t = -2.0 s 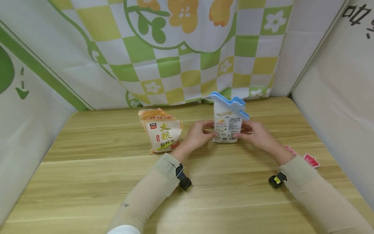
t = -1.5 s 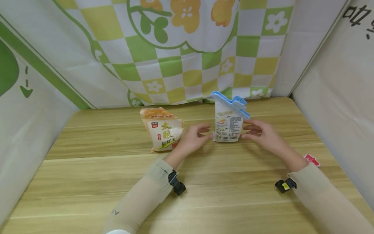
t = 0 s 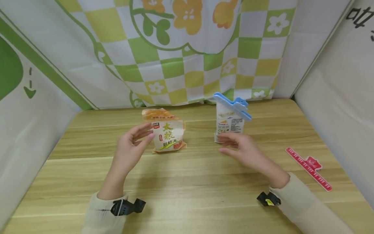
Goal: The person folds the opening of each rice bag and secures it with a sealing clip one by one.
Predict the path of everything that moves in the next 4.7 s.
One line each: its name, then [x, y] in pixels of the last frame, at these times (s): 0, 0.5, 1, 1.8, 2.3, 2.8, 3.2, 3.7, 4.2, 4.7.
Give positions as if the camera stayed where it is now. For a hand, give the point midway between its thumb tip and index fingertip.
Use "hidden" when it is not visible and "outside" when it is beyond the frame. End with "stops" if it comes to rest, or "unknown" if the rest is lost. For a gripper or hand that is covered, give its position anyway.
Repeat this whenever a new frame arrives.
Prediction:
orange and white rice bag: [166, 132] [166, 132] [166, 132] [167, 129] [166, 129] [166, 131] [169, 134] [173, 138] [179, 141] [186, 146]
left hand: [149, 128] [136, 127] [142, 129] [150, 134] [153, 137] [154, 138] [156, 140] [159, 144] [164, 148] [171, 152]
right hand: [213, 142] [197, 139] [188, 137] [177, 135] [175, 137] [175, 137] [177, 139] [180, 142] [186, 145] [192, 150]

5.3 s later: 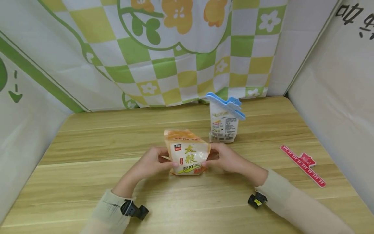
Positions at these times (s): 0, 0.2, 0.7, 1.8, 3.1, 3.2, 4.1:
orange and white rice bag: [188, 153] [191, 155] [195, 160] [199, 163] stops
left hand: [174, 159] [176, 161] [180, 166] [183, 138] [198, 140] stops
right hand: [196, 157] [198, 158] [203, 163] [216, 154] [213, 150] [214, 151] [212, 155]

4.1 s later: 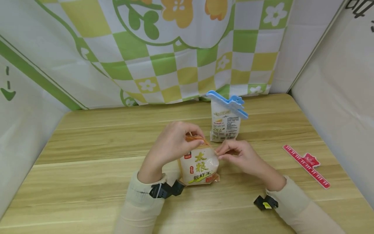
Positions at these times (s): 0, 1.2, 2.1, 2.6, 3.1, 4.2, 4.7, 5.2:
left hand: [199, 141] [199, 141] [202, 145] [209, 148] [203, 151] [197, 149] [196, 148] [194, 148]
right hand: [213, 156] [212, 153] [208, 153] [209, 154] [209, 154] [205, 156] stops

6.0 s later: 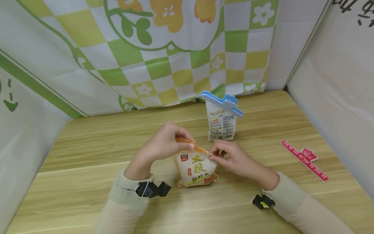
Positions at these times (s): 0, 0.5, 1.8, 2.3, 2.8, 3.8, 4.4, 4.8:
right hand: [204, 158] [205, 156] [214, 152] [237, 142] [262, 135] [290, 145] [295, 150] [295, 152]

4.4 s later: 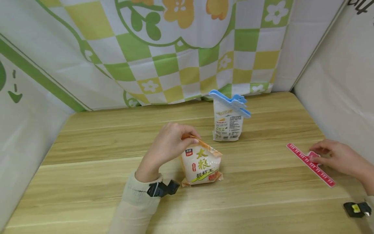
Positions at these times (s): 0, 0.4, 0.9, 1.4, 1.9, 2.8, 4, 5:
red sealing clip: [311, 164] [312, 164] [311, 163] [305, 160] [296, 155] [264, 152] [236, 163] [227, 161]
right hand: [301, 153] [302, 155] [301, 154] [295, 150] [287, 148] [261, 150] [235, 159] [227, 158]

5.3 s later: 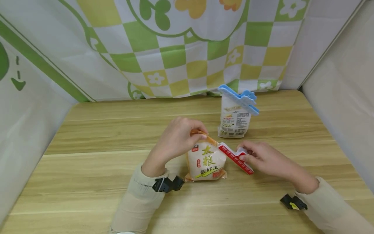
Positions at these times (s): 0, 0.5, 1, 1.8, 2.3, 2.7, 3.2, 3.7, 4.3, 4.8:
red sealing clip: [236, 158] [234, 156] [230, 153] [226, 149] [224, 150] [223, 148] [222, 147] [220, 147] [218, 146] [214, 145]
left hand: [202, 136] [202, 136] [203, 137] [201, 136] [202, 137] [198, 134] [196, 136] [195, 137] [191, 135] [188, 138]
right hand: [231, 154] [229, 151] [227, 148] [222, 147] [221, 147] [220, 146] [219, 144] [217, 144] [215, 141] [212, 141]

